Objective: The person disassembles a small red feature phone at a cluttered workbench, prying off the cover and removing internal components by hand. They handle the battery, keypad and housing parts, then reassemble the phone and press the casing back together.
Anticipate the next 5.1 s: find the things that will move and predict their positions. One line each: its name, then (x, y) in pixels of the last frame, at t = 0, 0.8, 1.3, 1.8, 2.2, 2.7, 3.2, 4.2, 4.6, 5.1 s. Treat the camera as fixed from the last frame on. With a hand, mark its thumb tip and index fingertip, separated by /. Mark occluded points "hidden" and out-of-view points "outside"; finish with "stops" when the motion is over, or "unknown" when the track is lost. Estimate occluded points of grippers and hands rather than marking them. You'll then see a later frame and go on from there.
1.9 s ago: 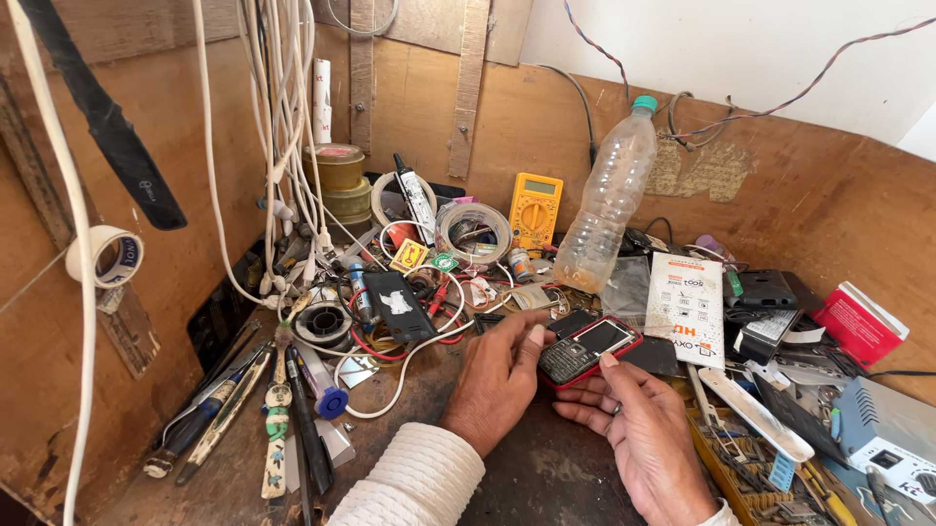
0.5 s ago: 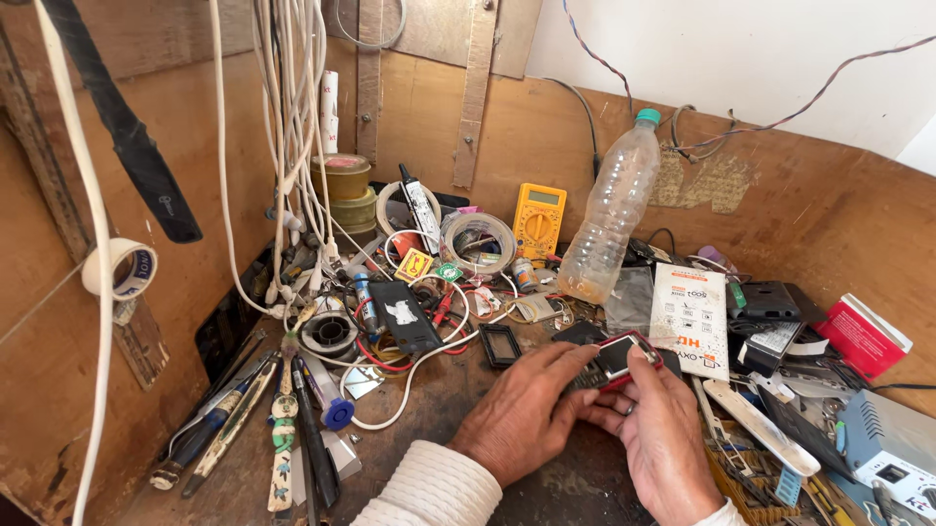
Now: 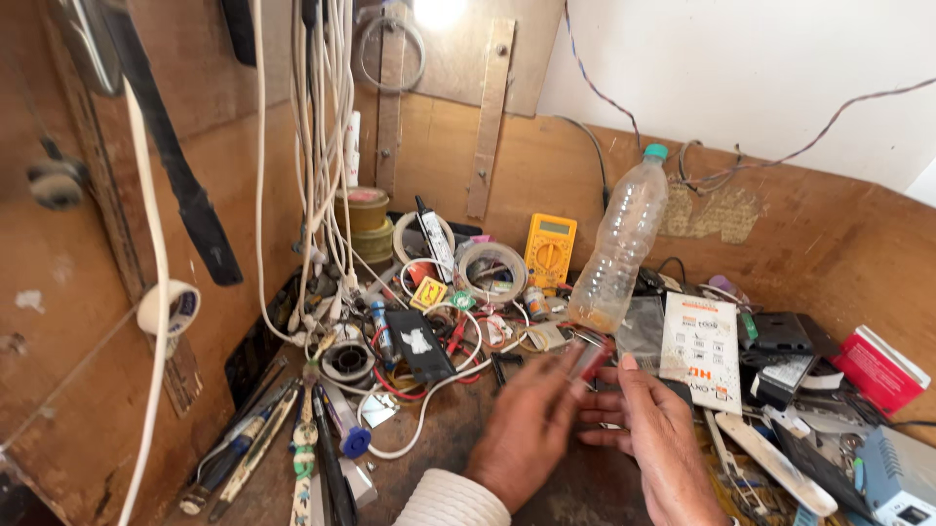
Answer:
red feature phone: (588, 362) (516, 341) (516, 351) (533, 376) (532, 367) (551, 381) (575, 378) (553, 354) (560, 354) (601, 383)
thin metal screwdriver: hidden hidden (565, 359) (580, 400) (578, 414) (620, 377) (595, 372) (573, 381) (580, 390) (634, 428)
left hand: (572, 387)/(571, 349) (484, 313)/(529, 312) (521, 328)/(532, 328) (563, 388)/(555, 370) (559, 391)/(551, 370) (548, 360)/(567, 363) (564, 401)/(571, 352) (547, 366)/(552, 340) (555, 365)/(560, 338) (596, 419)/(603, 364)
right hand: (629, 363)/(597, 383) (548, 352)/(543, 339) (578, 358)/(584, 363) (604, 374)/(603, 381) (595, 387)/(595, 416) (622, 378)/(610, 344) (573, 401)/(587, 333) (597, 412)/(591, 423) (616, 376)/(609, 391) (638, 376)/(632, 380)

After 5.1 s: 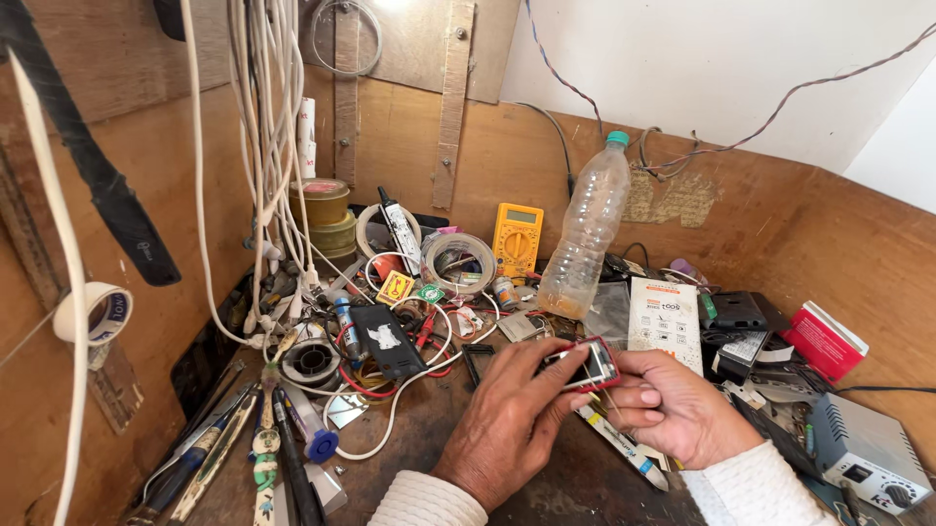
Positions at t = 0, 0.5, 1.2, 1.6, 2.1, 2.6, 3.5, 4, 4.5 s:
red feature phone: (579, 367) (594, 397) (558, 363) (540, 363) (535, 336) (549, 234) (540, 314) (532, 300) (525, 308)
thin metal screwdriver: (611, 408) (599, 391) (578, 364) hidden hidden hidden hidden hidden hidden
left hand: (579, 401)/(583, 347) (588, 434)/(604, 382) (551, 410)/(563, 360) (544, 383)/(525, 333) (522, 332)/(523, 339) (530, 201)/(557, 215) (523, 293)/(545, 279) (512, 280)/(536, 267) (531, 295)/(524, 281)
right hand: (613, 358)/(608, 362) (617, 350)/(608, 363) (576, 373)/(582, 353) (607, 387)/(626, 359) (632, 317)/(624, 309) (640, 318)/(607, 322) (575, 328)/(569, 325) (570, 315)/(562, 312) (531, 357)/(542, 329)

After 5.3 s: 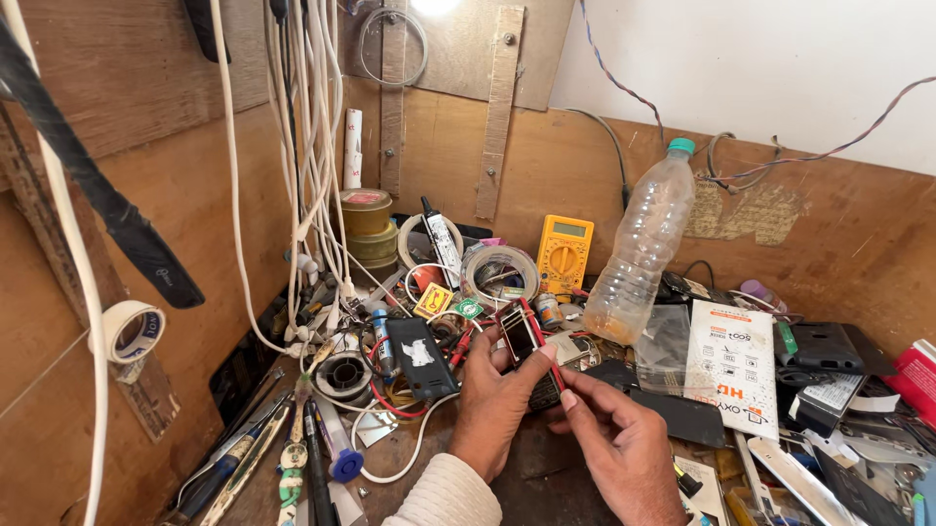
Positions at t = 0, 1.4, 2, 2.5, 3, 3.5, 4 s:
red feature phone: (531, 355) (590, 387) (570, 377) (568, 374) (567, 377) (577, 384) (578, 385)
black phone keypad: (544, 392) (604, 372) (575, 360) (573, 357) (572, 360) (584, 368) (585, 373)
left hand: (545, 348)/(517, 325) (605, 428)/(568, 353) (600, 413)/(562, 350) (590, 406)/(547, 328) (590, 412)/(551, 333) (594, 423)/(562, 339) (599, 400)/(571, 357)
right hand: (568, 400)/(562, 376) (649, 364)/(616, 363) (599, 390)/(597, 353) (594, 388)/(596, 347) (589, 389)/(596, 348) (604, 383)/(598, 353) (614, 383)/(602, 364)

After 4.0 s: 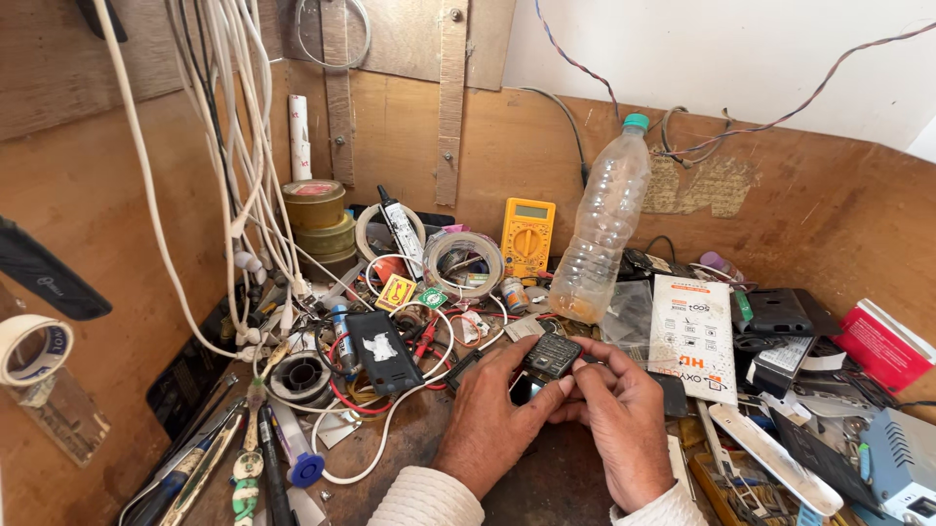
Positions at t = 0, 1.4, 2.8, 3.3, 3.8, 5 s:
red feature phone: (544, 368) (544, 366) (532, 351) (538, 349) (561, 341) (562, 370)
black phone keypad: (551, 355) (553, 354) hidden hidden (497, 322) hidden
left hand: (565, 382)/(536, 340) (551, 391)/(537, 329) (520, 338)/(530, 313) (506, 332)/(521, 302) (480, 325)/(497, 308) (520, 343)/(514, 314)
right hand: (581, 363)/(568, 345) (546, 377)/(572, 329) (513, 403)/(544, 329) (528, 398)/(564, 319) (581, 357)/(568, 331) (642, 340)/(571, 363)

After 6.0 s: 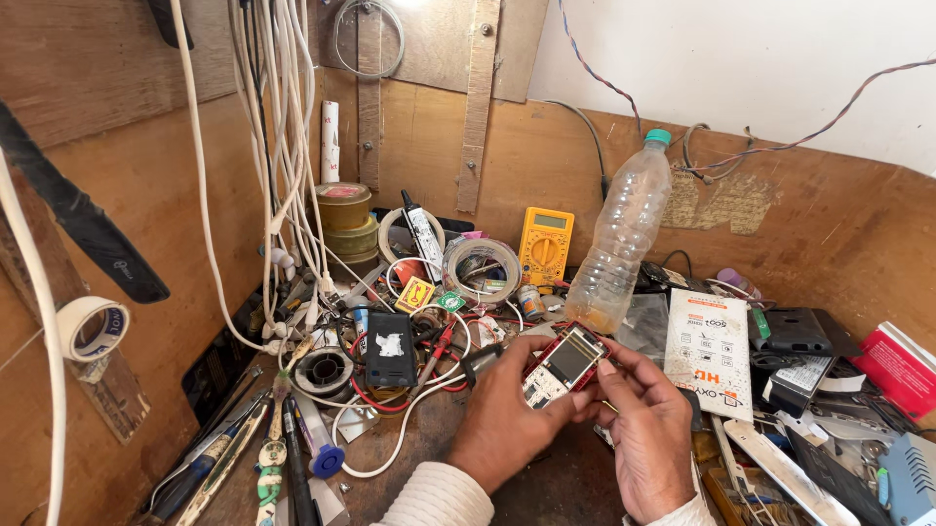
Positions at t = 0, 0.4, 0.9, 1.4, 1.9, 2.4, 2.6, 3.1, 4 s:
red feature phone: (562, 368) (546, 368) (544, 375) (545, 375) (543, 375) (547, 377) (547, 378) (550, 382) (580, 418)
left hand: (585, 399)/(555, 344) (562, 395)/(540, 330) (558, 400)/(538, 328) (554, 404)/(536, 332) (550, 403)/(533, 335) (552, 407)/(537, 336) (553, 408)/(534, 336) (555, 413)/(540, 340) (568, 459)/(581, 377)
right hand: (607, 366)/(598, 345) (586, 369)/(585, 352) (573, 372)/(578, 371) (576, 376)/(574, 380) (575, 376)/(576, 378) (582, 377)/(579, 382) (581, 375)/(580, 379) (581, 380)/(579, 384) (622, 371)/(616, 376)

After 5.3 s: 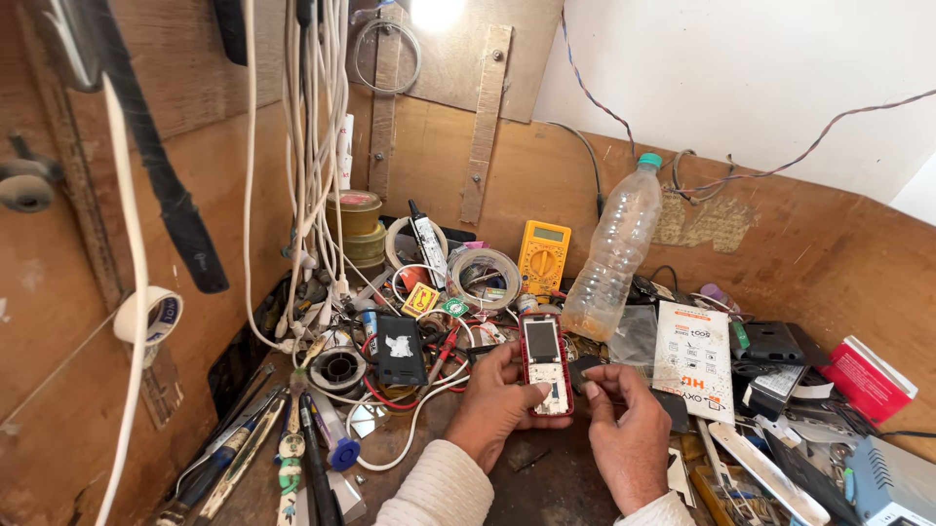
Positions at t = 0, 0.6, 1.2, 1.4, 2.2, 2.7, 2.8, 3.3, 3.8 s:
red feature phone: (546, 370) (555, 389) (561, 393) (558, 390) (557, 387) (563, 383) (565, 385) (566, 385) (567, 397)
left hand: (546, 388)/(543, 348) (551, 408)/(557, 370) (554, 411)/(560, 368) (555, 410)/(563, 370) (562, 402)/(563, 369) (562, 401)/(568, 365) (567, 400)/(572, 366) (569, 394)/(573, 370) (566, 408)/(574, 387)
right hand: (590, 384)/(592, 379) (568, 391)/(599, 354) (568, 390)/(602, 357) (582, 399)/(601, 383) (568, 434)/(571, 420) (592, 397)/(599, 389) (595, 387)/(604, 374) (573, 385)/(586, 375) (576, 398)/(584, 390)

